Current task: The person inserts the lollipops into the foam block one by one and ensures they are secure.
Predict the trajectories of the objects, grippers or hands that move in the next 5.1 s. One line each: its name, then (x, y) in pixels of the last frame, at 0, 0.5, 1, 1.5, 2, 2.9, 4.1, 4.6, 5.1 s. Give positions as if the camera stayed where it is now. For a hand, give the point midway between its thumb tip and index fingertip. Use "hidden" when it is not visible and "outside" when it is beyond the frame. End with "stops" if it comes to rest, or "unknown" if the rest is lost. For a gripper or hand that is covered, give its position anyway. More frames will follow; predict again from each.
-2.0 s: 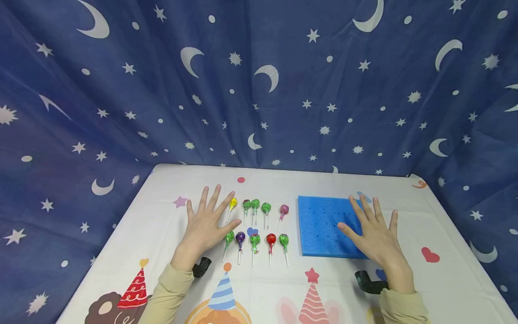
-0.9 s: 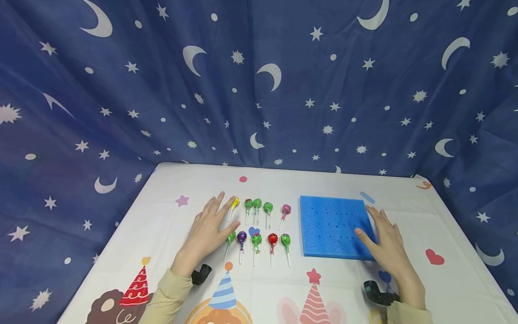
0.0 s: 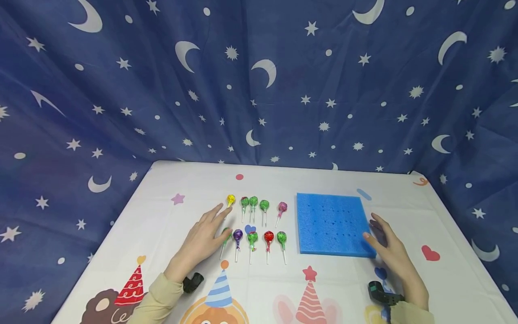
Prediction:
green lollipop: (227, 236) (227, 236) (227, 236) (227, 236) (227, 232) (226, 232) (240, 223) (256, 219) (276, 215)
left hand: (230, 218) (229, 221) (230, 223) (231, 228) (230, 231) (229, 233) (242, 224) (258, 219) (278, 215)

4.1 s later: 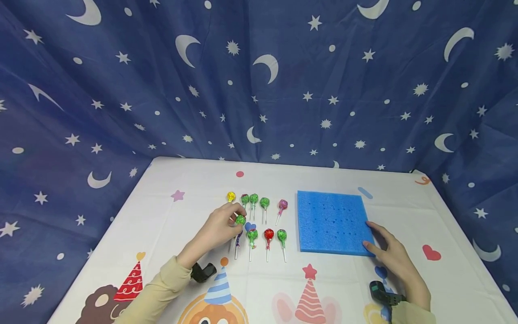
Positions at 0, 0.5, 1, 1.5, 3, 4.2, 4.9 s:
green lollipop: (240, 221) (256, 217) (277, 213) (292, 211) (332, 200) (353, 197) (354, 198)
left hand: (243, 221) (258, 217) (278, 213) (294, 211) (333, 200) (356, 197) (356, 198)

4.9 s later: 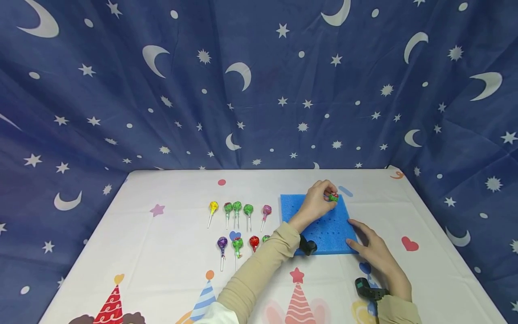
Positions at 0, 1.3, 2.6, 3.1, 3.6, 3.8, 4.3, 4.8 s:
left hand: (336, 198) (336, 201) (330, 202) (320, 207) (307, 218) (301, 223) (290, 230) (272, 235)

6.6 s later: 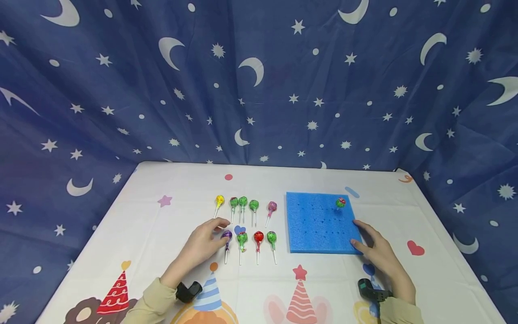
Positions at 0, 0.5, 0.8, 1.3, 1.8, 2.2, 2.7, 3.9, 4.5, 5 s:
dark purple lollipop: (227, 237) (227, 237) (227, 237) (228, 236) (227, 237) (227, 236) (225, 233) (252, 218) (268, 211) (286, 206)
left hand: (229, 231) (230, 233) (231, 234) (230, 233) (229, 236) (228, 235) (228, 232) (253, 219) (268, 211) (287, 207)

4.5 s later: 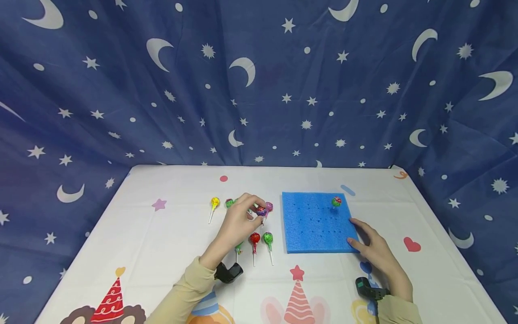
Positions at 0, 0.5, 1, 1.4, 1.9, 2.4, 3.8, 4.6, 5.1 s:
dark purple lollipop: (262, 212) (280, 207) (300, 202) (308, 197) (315, 194) (319, 194) (326, 196) stops
left hand: (263, 213) (282, 208) (301, 202) (310, 197) (316, 195) (320, 194) (327, 197) stops

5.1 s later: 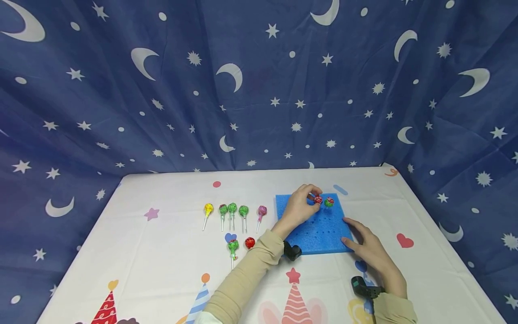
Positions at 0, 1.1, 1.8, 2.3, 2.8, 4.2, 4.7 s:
left hand: (319, 199) (317, 198) (305, 208) (296, 216) (284, 219) (236, 234) (233, 240)

